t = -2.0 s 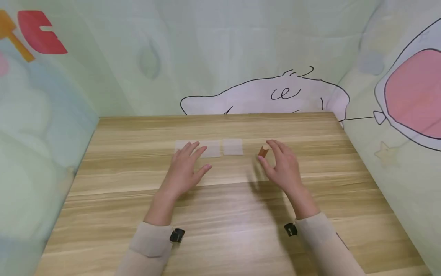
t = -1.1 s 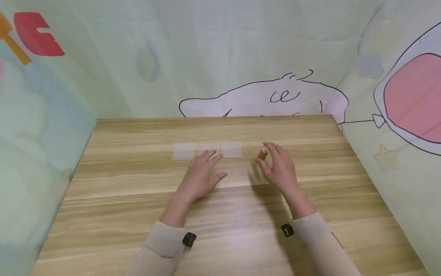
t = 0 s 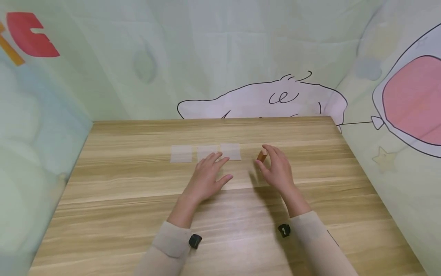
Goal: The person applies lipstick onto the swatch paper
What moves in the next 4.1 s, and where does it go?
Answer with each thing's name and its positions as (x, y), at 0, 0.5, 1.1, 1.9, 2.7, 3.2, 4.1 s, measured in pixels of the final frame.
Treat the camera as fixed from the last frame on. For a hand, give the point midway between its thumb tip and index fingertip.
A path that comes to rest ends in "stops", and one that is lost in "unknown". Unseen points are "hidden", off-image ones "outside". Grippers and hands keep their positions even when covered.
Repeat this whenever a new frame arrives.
rose-gold lipstick cap: (263, 154) (263, 154) (263, 154) (264, 155) (268, 147) (266, 146) (257, 145)

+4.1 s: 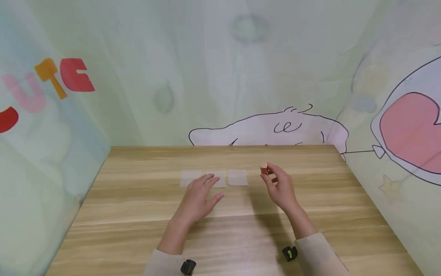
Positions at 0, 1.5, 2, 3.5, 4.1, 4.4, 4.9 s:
rose-gold lipstick tube: (268, 172) (251, 172) (246, 173) (232, 179) (223, 183) (221, 184) (217, 185)
rose-gold lipstick cap: (264, 167) (243, 169) (237, 171) (221, 179) (213, 183) (211, 183) (206, 185)
right hand: (253, 170) (237, 172) (232, 174) (219, 180) (211, 185) (209, 185) (204, 186)

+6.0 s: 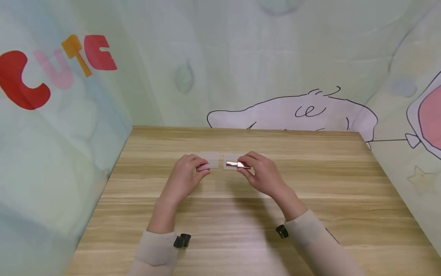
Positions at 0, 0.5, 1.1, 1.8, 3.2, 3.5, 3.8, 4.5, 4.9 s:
rose-gold lipstick cap: (203, 166) (200, 168) (192, 167) (181, 171) (163, 174) stops
left hand: (201, 168) (199, 169) (189, 170) (178, 172) (161, 174) (161, 176) (161, 170) (193, 164) (206, 162)

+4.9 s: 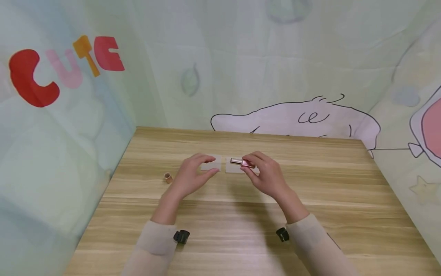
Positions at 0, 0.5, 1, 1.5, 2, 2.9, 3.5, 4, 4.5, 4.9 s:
rose-gold lipstick tube: (243, 163) (238, 166) (235, 168) (233, 169) (233, 171) (239, 161) (242, 158) (242, 158) (232, 154) (227, 154)
left hand: (209, 164) (221, 166) (223, 170) (222, 172) (222, 175) (207, 156) (202, 161) (199, 165) (199, 169) (196, 171)
right hand: (233, 164) (229, 167) (226, 168) (224, 170) (224, 174) (230, 162) (234, 159) (234, 159) (224, 156) (219, 156)

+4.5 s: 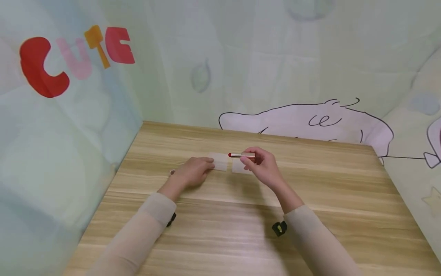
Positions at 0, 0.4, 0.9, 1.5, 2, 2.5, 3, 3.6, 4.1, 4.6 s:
rose-gold lipstick tube: (242, 155) (236, 155) (226, 154) (224, 155) (223, 156) (222, 158) (226, 155) (251, 148) (266, 145) (267, 142)
white swatch paper square: (219, 161) (219, 161) (219, 161) (219, 161) (219, 161) (219, 161) (219, 161) (225, 151) (223, 137) (223, 137)
white swatch paper square: (240, 166) (240, 166) hidden hidden hidden hidden hidden (241, 139) (243, 136) (244, 136)
white swatch paper square: hidden hidden (265, 167) (265, 167) (265, 167) (265, 167) (265, 167) (267, 141) stops
left hand: (205, 168) (203, 170) (201, 171) (201, 171) (200, 171) (200, 171) (201, 172) (222, 163) (229, 152) (229, 151)
right hand: (234, 156) (228, 156) (216, 156) (214, 157) (213, 156) (213, 160) (217, 157) (241, 149) (256, 145) (256, 142)

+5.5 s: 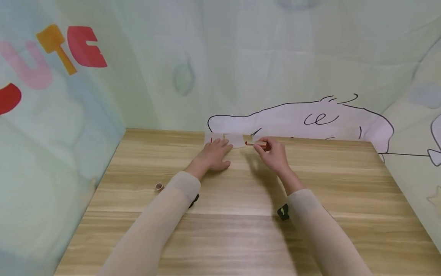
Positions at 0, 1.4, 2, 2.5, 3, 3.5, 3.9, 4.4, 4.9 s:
rose-gold lipstick tube: (257, 143) (255, 162) (255, 173) (255, 184) (258, 180) (251, 170) (242, 171) (239, 173) (240, 179)
white swatch paper square: (214, 140) (212, 155) (211, 164) (210, 172) stops
white swatch paper square: (235, 140) (234, 156) (233, 166) (234, 176) (235, 179) stops
white swatch paper square: (261, 141) (263, 154) (264, 163) (264, 173) hidden hidden hidden hidden hidden
left hand: (224, 153) (223, 173) (222, 183) (221, 193) (220, 192) stops
right hand: (247, 144) (246, 162) (245, 173) (246, 185) (247, 180) (241, 170) (233, 172) (229, 173) (230, 180)

